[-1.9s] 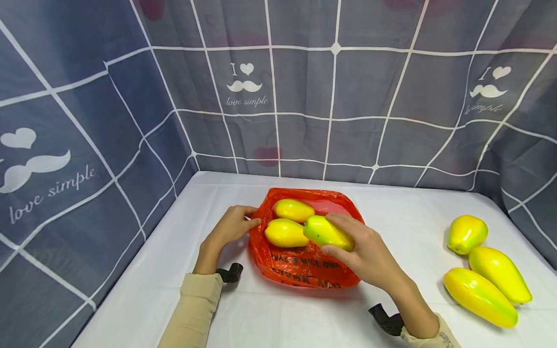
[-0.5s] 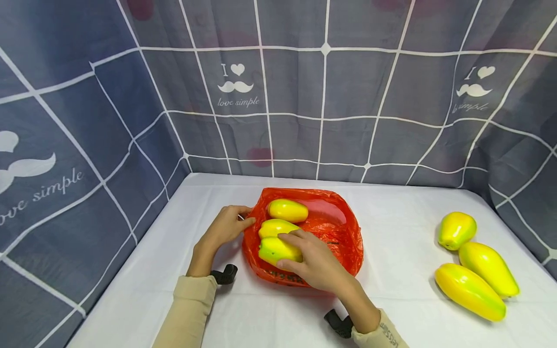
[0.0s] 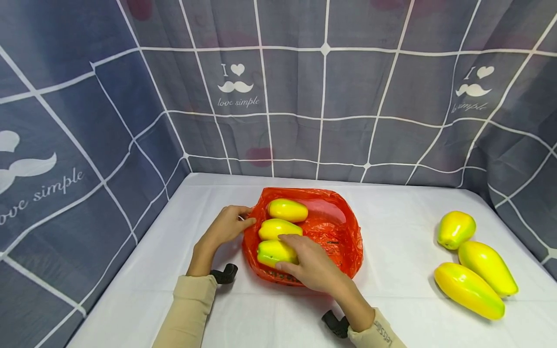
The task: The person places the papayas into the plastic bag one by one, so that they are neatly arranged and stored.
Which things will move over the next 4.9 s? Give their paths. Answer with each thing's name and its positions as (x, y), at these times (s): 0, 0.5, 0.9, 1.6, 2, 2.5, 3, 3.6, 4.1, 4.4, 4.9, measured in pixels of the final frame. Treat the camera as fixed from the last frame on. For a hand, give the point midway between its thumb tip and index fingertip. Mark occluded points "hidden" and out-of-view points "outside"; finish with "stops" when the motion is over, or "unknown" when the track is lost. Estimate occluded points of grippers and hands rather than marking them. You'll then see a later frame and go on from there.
right hand: (275, 255) (272, 259) (273, 256) (276, 258) (277, 258) (277, 258) (286, 252) (310, 238) (347, 244) (373, 248) (419, 256)

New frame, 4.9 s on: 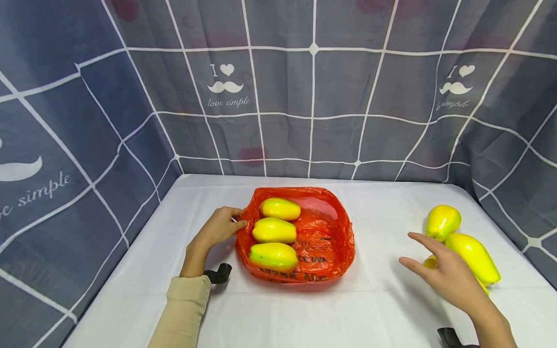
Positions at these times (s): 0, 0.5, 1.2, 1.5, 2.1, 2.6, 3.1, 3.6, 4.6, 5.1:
yellow-green papaya: (454, 280) (454, 280) (453, 280) (453, 280) (453, 279) (453, 280) (453, 281) (453, 281) (426, 266) (401, 242)
right hand: (408, 249) (444, 258) (442, 266) (442, 266) (443, 265) (447, 266) (447, 269) (447, 269) (423, 255) (396, 235)

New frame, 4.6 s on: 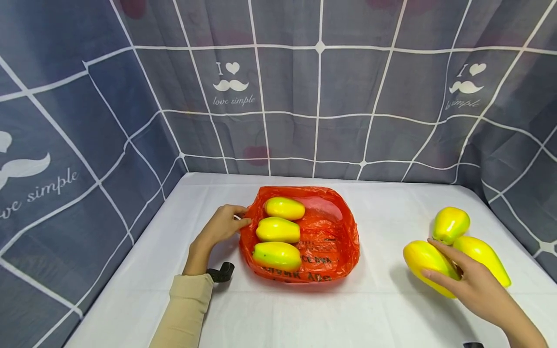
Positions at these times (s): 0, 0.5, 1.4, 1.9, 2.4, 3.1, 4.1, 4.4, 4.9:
yellow-green papaya: (433, 269) (408, 244) (346, 219) (317, 213) (318, 212) (322, 215) stops
right hand: (429, 257) (402, 236) (341, 218) (313, 212) (312, 211) (317, 215) (302, 211) (288, 212) (282, 215)

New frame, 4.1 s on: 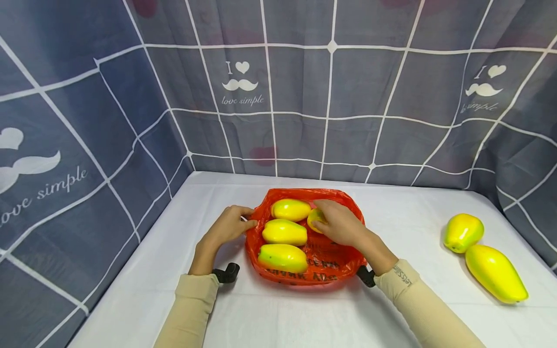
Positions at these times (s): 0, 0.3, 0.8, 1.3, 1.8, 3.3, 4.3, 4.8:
right hand: (309, 214) (295, 214) (289, 218) (290, 216) (302, 216) (310, 213) stops

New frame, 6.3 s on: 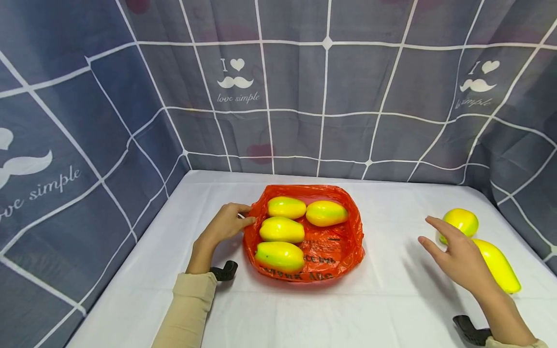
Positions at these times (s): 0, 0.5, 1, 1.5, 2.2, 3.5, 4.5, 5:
yellow-green papaya: (493, 266) (493, 266) (493, 266) (488, 267) (484, 266) (385, 231) (319, 223) (326, 229)
right hand: (426, 230) (467, 237) (485, 247) (485, 252) (480, 255) (378, 231) (311, 224) (319, 227)

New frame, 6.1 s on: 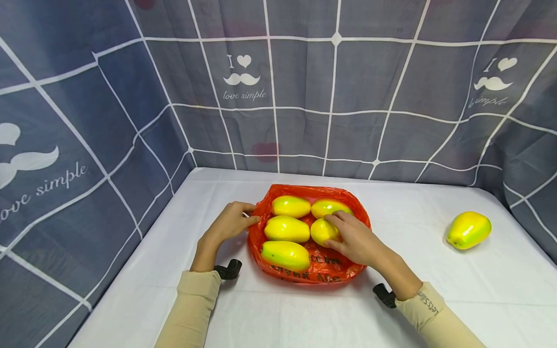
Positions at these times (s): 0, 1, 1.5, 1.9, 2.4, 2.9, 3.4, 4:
right hand: (323, 232) (324, 233) (328, 231) (346, 231) (376, 234) (417, 234) (450, 229) (463, 221)

